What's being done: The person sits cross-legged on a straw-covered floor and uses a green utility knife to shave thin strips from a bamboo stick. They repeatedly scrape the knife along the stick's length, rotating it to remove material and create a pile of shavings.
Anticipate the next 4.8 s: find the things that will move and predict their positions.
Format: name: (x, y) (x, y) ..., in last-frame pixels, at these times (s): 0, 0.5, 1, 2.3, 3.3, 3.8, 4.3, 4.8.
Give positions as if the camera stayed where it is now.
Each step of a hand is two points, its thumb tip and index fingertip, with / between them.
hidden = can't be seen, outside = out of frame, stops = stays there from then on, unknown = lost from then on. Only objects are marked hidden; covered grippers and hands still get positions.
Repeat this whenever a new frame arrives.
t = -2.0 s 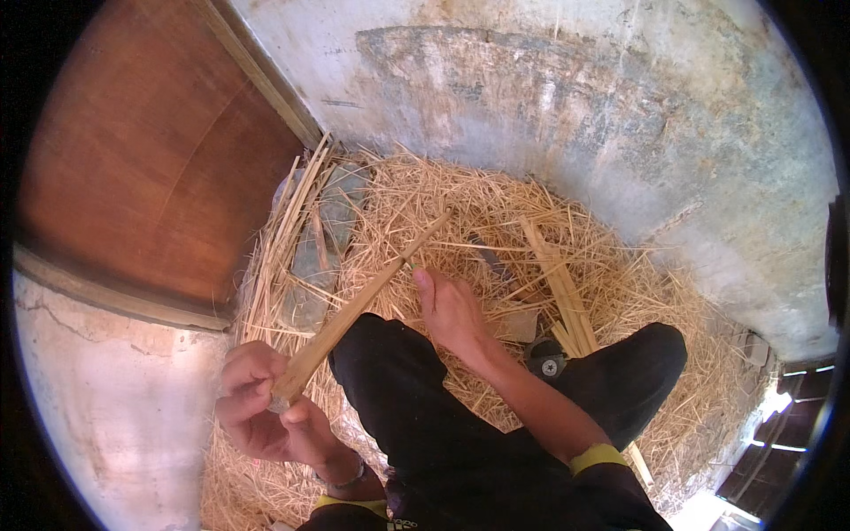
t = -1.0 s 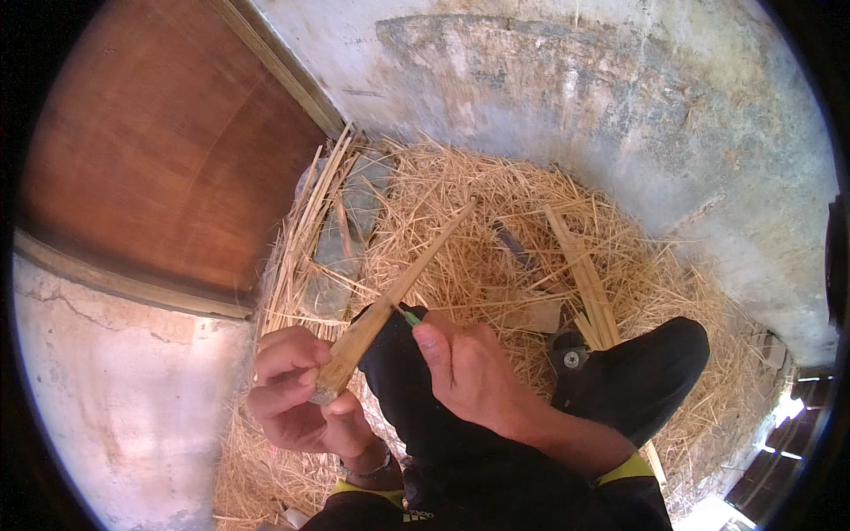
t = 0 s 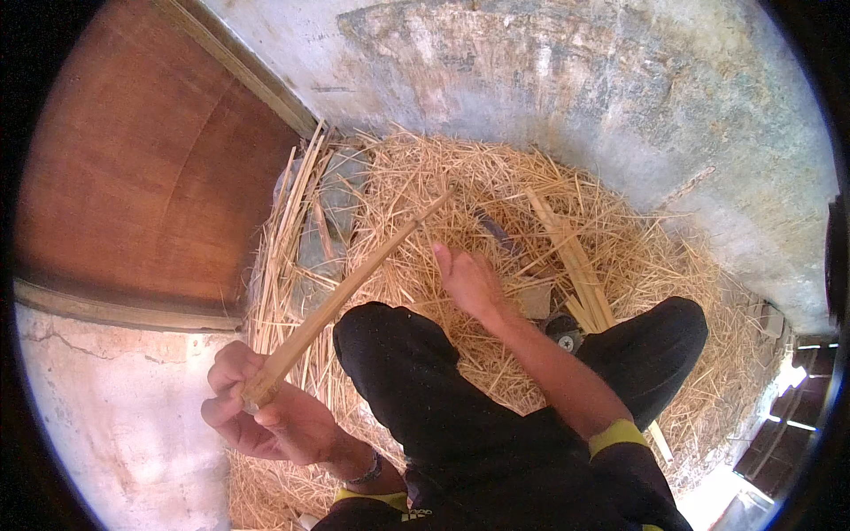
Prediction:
long split bamboo stick: (341, 295) (344, 296) (347, 320) (326, 318) (328, 288) (323, 308) (321, 303) (332, 299)
green-handled utility knife: (418, 284) (401, 307) (381, 336) (392, 305) (372, 330) (362, 345) (384, 301) (393, 287)
left hand: (268, 420)/(240, 392) (272, 420)/(243, 391) (320, 444)/(274, 399) (288, 420)/(255, 370) (256, 394)/(223, 346) (279, 413)/(241, 380) (258, 401)/(233, 370) (265, 402)/(239, 367)
right hand: (437, 242)/(446, 265) (489, 248)/(495, 263) (388, 350)/(418, 361) (389, 325)/(417, 334) (509, 262)/(524, 263) (369, 360)/(392, 371) (389, 304)/(407, 318) (401, 287)/(415, 302)

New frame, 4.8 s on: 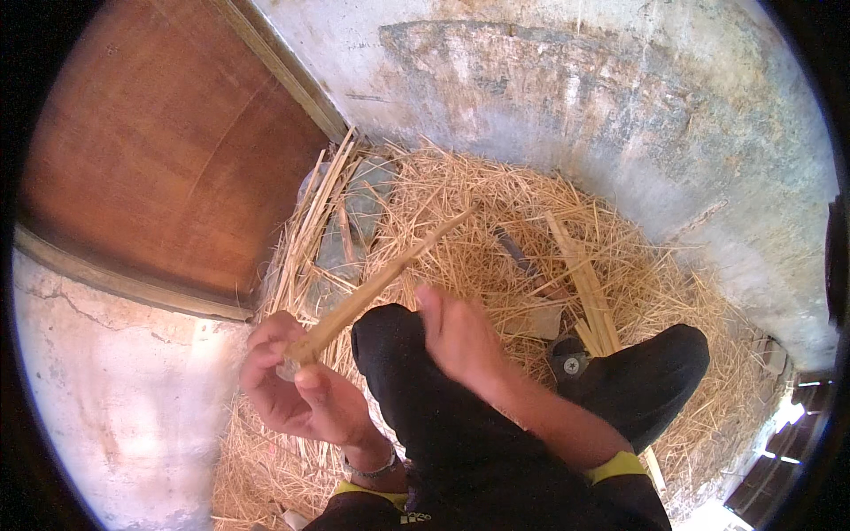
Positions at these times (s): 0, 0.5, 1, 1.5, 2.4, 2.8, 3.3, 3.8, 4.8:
long split bamboo stick: (375, 284) (356, 280) (366, 283) (382, 295) (375, 282) (370, 277) (365, 286) (366, 288) (367, 272)
green-handled utility knife: (418, 288) (421, 257) (420, 273) (419, 297) hidden hidden (388, 307) (400, 306) (415, 267)
left hand: (296, 372)/(271, 338) (271, 379)/(250, 344) (297, 379)/(270, 343) (329, 407)/(301, 356) (308, 387)/(280, 334) (285, 367)/(267, 329) (295, 366)/(272, 360) (304, 374)/(274, 362) (258, 365)/(256, 351)
right hand: (428, 289)/(437, 306) (428, 266)/(439, 283) (464, 279)/(475, 313) (419, 307)/(439, 325) (451, 272)/(458, 285) (497, 271)/(503, 287) (396, 318)/(412, 333) (404, 320)/(421, 329) (422, 274)/(432, 294)

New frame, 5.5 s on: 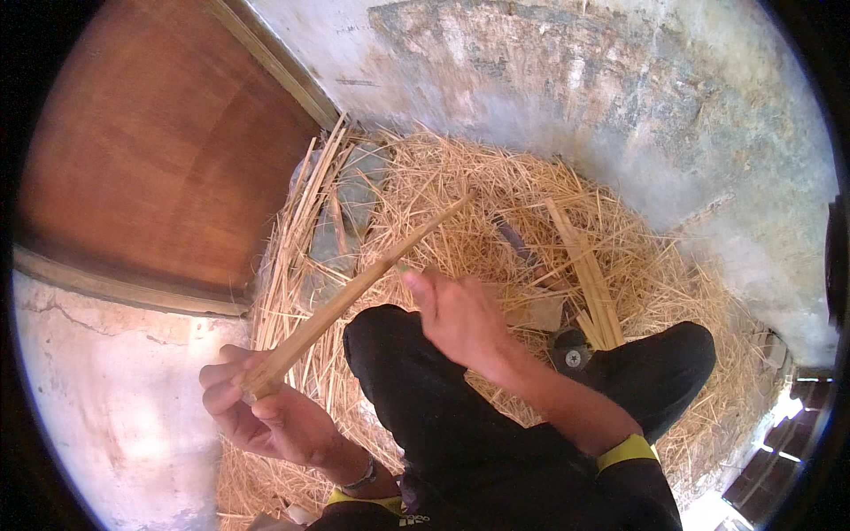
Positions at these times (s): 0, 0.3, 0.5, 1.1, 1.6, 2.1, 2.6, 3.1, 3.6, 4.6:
long split bamboo stick: (353, 289) (347, 285) (342, 285) (330, 302) (354, 303) (364, 304) (360, 285) (350, 278) (351, 298) (355, 289)
green-handled utility knife: (402, 268) (405, 261) (405, 269) (406, 300) (396, 299) hidden hidden hidden (387, 314) hidden
left hand: (259, 407)/(243, 374) (239, 398)/(234, 372) (231, 397)/(233, 370) (254, 409)/(236, 372) (282, 418)/(255, 375) (292, 420)/(256, 372) (262, 409)/(248, 366) (237, 401)/(237, 362) (266, 410)/(252, 381) (248, 383)/(248, 382)
right hand: (422, 269)/(434, 287) (424, 261)/(440, 281) (438, 248)/(449, 267) (423, 305)/(430, 313) (404, 309)/(416, 319) (444, 271)/(452, 292) (444, 258)/(449, 277) (461, 256)/(467, 277) (395, 323)/(405, 335) (419, 282)/(432, 301)

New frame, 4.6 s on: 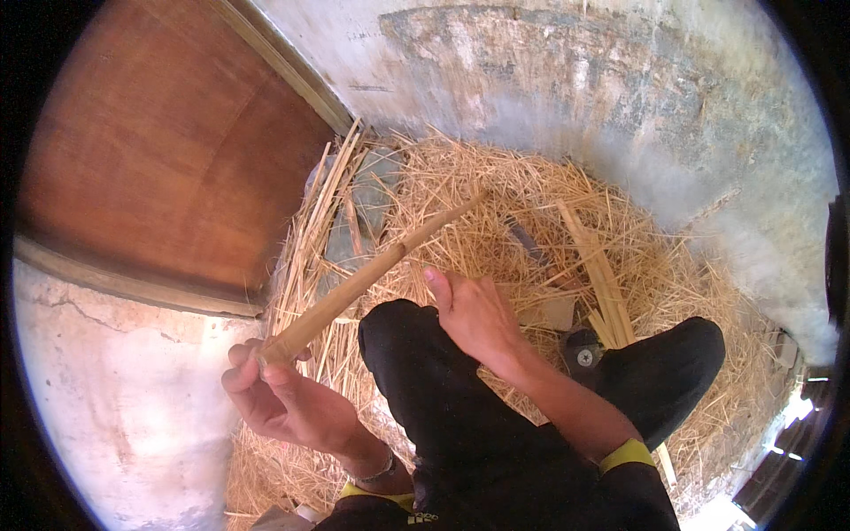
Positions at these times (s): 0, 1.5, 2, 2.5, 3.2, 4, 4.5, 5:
long split bamboo stick: (367, 273) (371, 258) (365, 262) (365, 291) (366, 284) (366, 297) (383, 301) (388, 306)
green-handled utility knife: hidden hidden hidden (428, 256) (399, 292) (395, 326) (392, 351) (393, 364)
left hand: (262, 362)/(263, 362) (243, 369)/(241, 345) (237, 374)/(235, 351) (291, 414)/(268, 369) (286, 391)/(272, 348) (302, 400)/(282, 356) (328, 420)/(302, 371) (350, 419)/(322, 373)
right hand: (428, 273)/(443, 292) (437, 257)/(450, 283) (442, 242)/(453, 265) (447, 263)/(454, 283) (403, 303)/(420, 323) (467, 293)/(479, 307) (401, 374)/(428, 380) (390, 380)/(433, 379)

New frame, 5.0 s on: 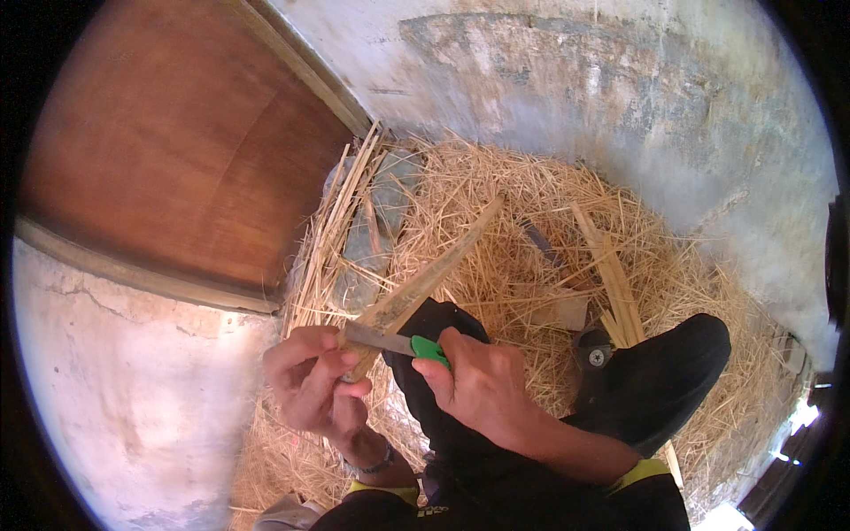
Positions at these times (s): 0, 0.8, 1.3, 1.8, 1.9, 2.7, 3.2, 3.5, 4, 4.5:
long split bamboo stick: (418, 287) (440, 285) (436, 258) (449, 260) (446, 266) (436, 271) (438, 283) (438, 263) (428, 283) (438, 304)
green-handled utility knife: (417, 348) (440, 341) (464, 307) (455, 335) (433, 334) (447, 354) (436, 350) (429, 348) (431, 356) (483, 366)
left hand: (379, 392)/(351, 350) (417, 404)/(379, 359) (394, 365)/(364, 334) (413, 375)/(374, 343) (413, 387)/(376, 352) (421, 376)/(370, 345) (410, 390)/(362, 359) (395, 381)/(349, 352) (408, 396)/(342, 369) (437, 394)/(360, 366)
right hand: (414, 362)/(454, 363) (435, 362)/(469, 371) (473, 313)/(495, 327) (465, 346)/(486, 365) (442, 352)/(468, 368) (450, 371)/(474, 382) (541, 276)/(541, 297) (442, 356)/(462, 371) (427, 376)/(468, 381) (481, 384)/(500, 393)

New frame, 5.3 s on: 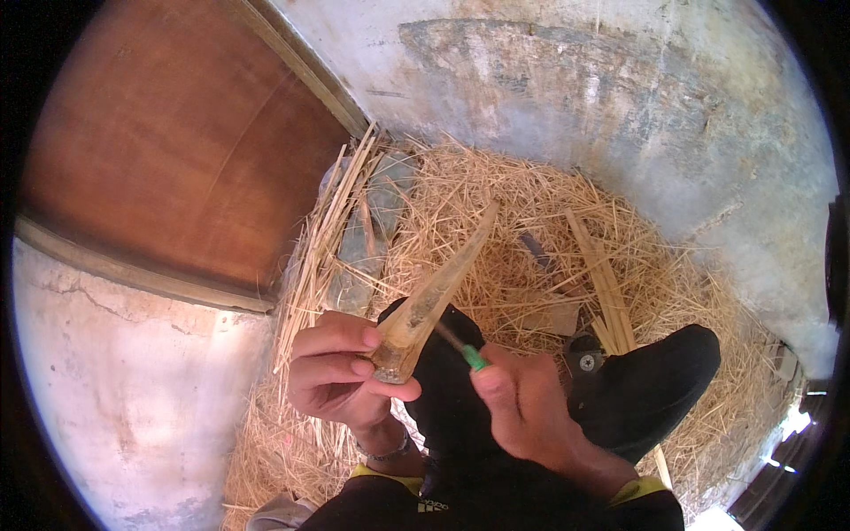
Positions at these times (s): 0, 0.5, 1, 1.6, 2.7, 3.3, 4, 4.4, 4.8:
long split bamboo stick: (436, 291) (432, 305) (419, 295) (410, 296) (406, 292) (421, 287) (399, 282) (401, 279) (401, 275)
green-handled utility knife: (470, 353) (504, 317) (481, 302) (452, 305) (455, 283) (447, 287) (437, 292) (451, 280) (447, 272)
left hand: (430, 402)/(350, 369) (415, 425)/(339, 386) (413, 403)/(336, 375) (354, 400)/(314, 349) (326, 383)/(313, 336) (345, 401)/(323, 344) (311, 400)/(298, 345) (312, 386)/(308, 344) (315, 398)/(302, 344)
right hand: (472, 369)/(487, 383) (500, 325)/(511, 337) (481, 329)/(498, 343) (458, 320)/(472, 335) (456, 303)/(474, 315) (483, 286)/(497, 307) (446, 301)/(457, 321) (457, 288)/(470, 307) (459, 284)/(467, 305)

